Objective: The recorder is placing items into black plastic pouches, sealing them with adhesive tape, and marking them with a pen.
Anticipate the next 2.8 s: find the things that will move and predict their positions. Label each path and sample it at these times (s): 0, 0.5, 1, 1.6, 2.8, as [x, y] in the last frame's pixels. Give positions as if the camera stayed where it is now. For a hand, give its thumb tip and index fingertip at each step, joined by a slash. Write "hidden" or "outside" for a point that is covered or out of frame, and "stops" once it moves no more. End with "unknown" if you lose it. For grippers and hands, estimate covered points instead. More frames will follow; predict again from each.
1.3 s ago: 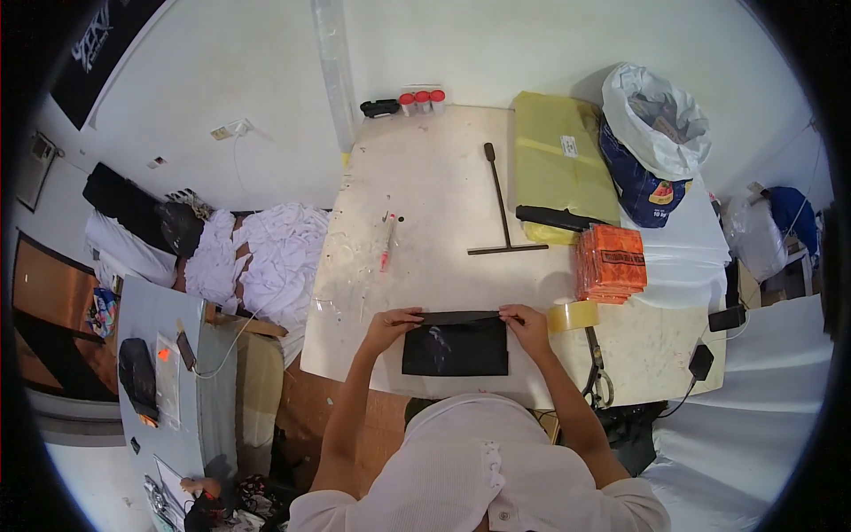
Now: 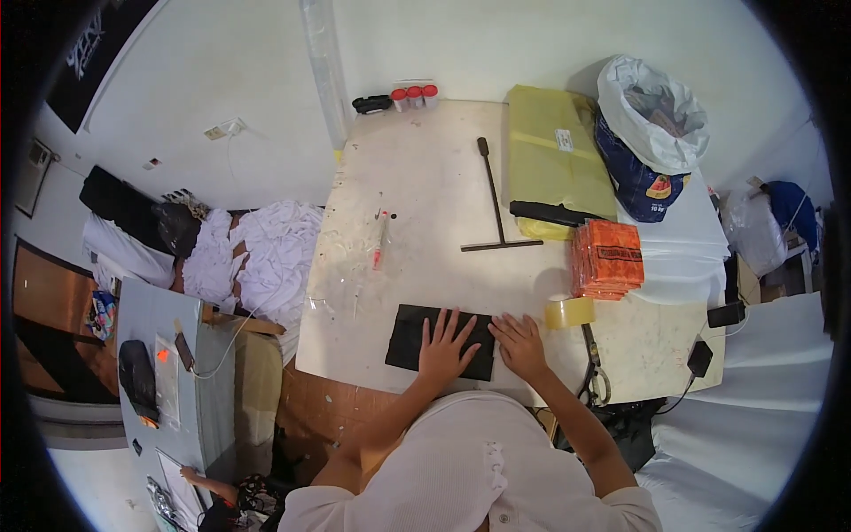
black plastic pouch: [440, 342] [443, 340] [443, 341] [444, 340] [464, 325]
T-handle socket wrench: [496, 207] [496, 207] [496, 207] [496, 207] [481, 245]
left hand: [477, 346]/[473, 317] [448, 331]/[427, 305] [475, 355]/[470, 321] [475, 354]/[477, 325] [497, 335]/[492, 312]
right hand: [502, 343]/[493, 326] [504, 342]/[495, 327] [504, 338]/[496, 323] [504, 332]/[499, 325] [478, 283]/[488, 284]

